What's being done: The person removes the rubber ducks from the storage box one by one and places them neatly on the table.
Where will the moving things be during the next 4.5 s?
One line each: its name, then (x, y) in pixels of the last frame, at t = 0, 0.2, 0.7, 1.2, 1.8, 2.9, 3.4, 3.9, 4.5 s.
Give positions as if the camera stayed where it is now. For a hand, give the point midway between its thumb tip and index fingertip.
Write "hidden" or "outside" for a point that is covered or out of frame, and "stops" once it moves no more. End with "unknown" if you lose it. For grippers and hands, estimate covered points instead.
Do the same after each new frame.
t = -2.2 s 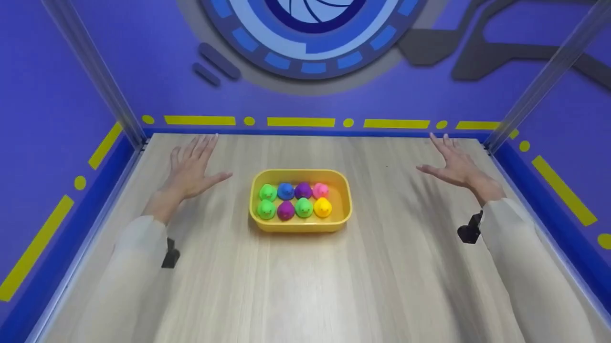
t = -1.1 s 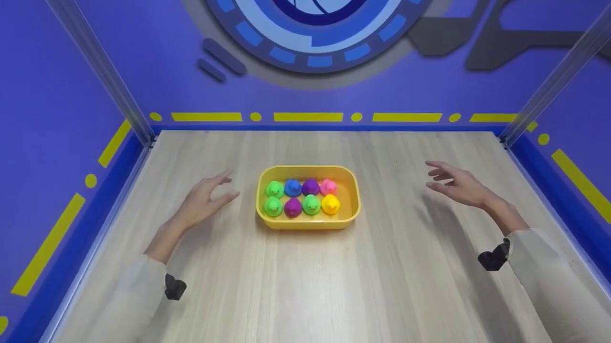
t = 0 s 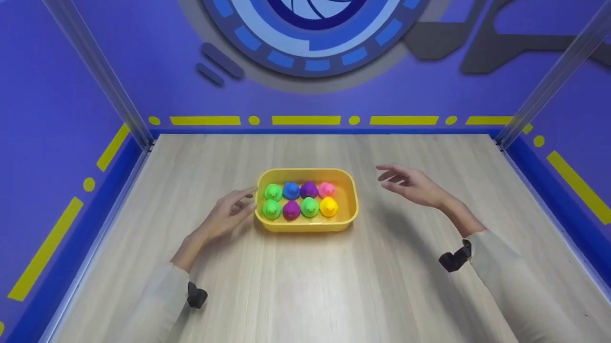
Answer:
yellow rubber duck: (328, 207) (328, 207) (328, 207) (328, 207) (327, 207) (329, 207) (332, 203) (332, 197) (346, 191)
right hand: (382, 181) (366, 183) (336, 198) (329, 212) (327, 213) (327, 212) (333, 209) (334, 205) (348, 197)

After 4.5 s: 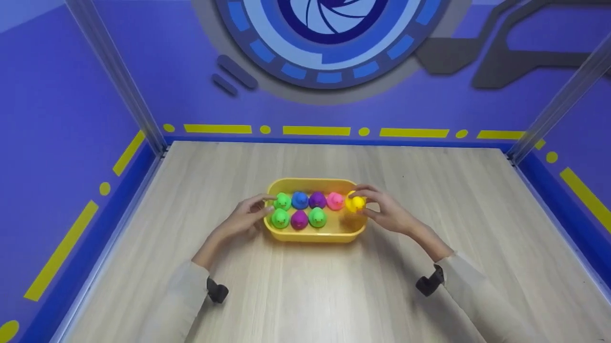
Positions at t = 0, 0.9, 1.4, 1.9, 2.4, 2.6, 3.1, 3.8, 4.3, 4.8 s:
yellow rubber duck: (355, 203) (389, 194) (392, 200) (391, 201) (382, 199) (380, 197) (375, 197) stops
right hand: (357, 209) (389, 199) (393, 204) (392, 203) (384, 202) (382, 201) (377, 202) (388, 199) (402, 191) (389, 187)

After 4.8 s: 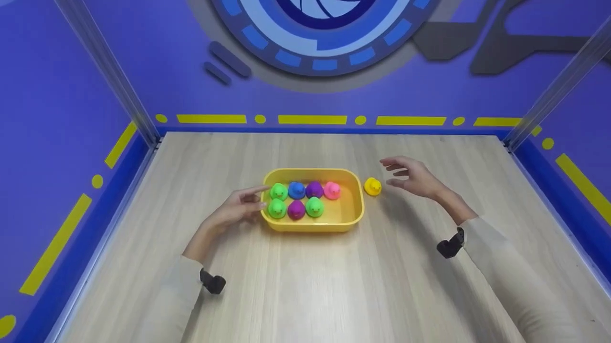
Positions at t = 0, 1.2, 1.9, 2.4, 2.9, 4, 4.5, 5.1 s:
right hand: (386, 176) (358, 177) (348, 180) (343, 188) (338, 191) (332, 198) stops

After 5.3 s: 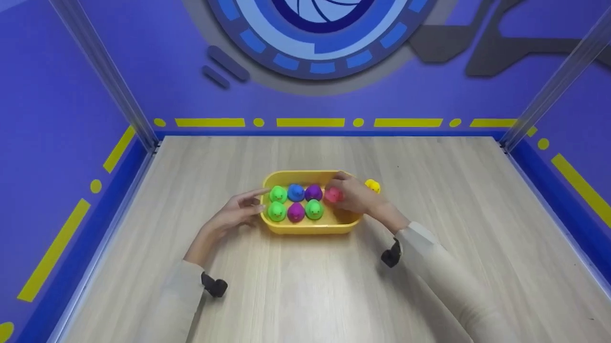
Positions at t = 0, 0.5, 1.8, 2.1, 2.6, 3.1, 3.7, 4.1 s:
pink rubber duck: (333, 194) (346, 182) (375, 179) (382, 180) (391, 176) (397, 180) (395, 190) (390, 189)
right hand: (331, 200) (346, 189) (376, 184) (383, 184) (394, 179) (399, 183) (397, 194) (393, 193)

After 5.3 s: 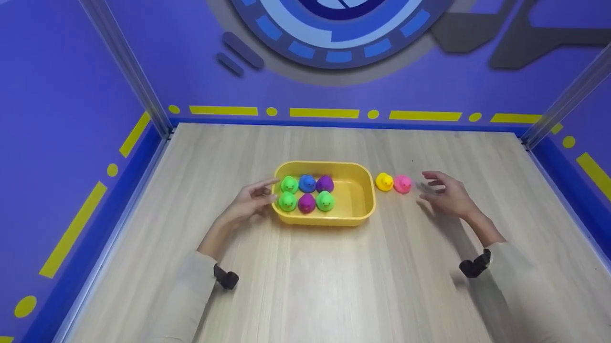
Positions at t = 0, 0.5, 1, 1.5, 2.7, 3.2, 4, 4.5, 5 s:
green rubber duck: (325, 201) (325, 201) (325, 201) (325, 201) (325, 201) (327, 203) (329, 204) (335, 199) (345, 189)
right hand: (424, 188) (419, 183) (406, 174) (384, 174) (332, 203) (330, 209) (331, 211) (336, 205) (347, 195)

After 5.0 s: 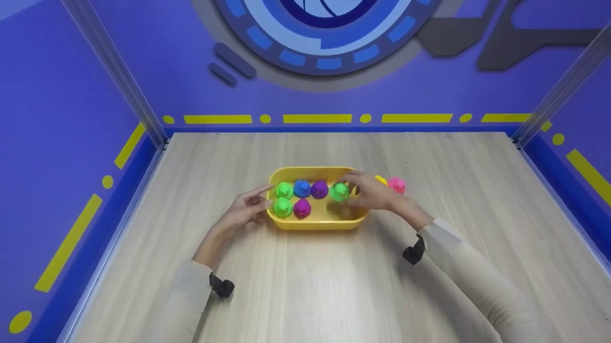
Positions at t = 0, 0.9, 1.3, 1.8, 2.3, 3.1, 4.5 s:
green rubber duck: (339, 192) (362, 182) (372, 177) (385, 172) (405, 173) (422, 178) (416, 187)
right hand: (341, 199) (365, 190) (375, 184) (388, 178) (407, 179) (425, 186) (419, 192)

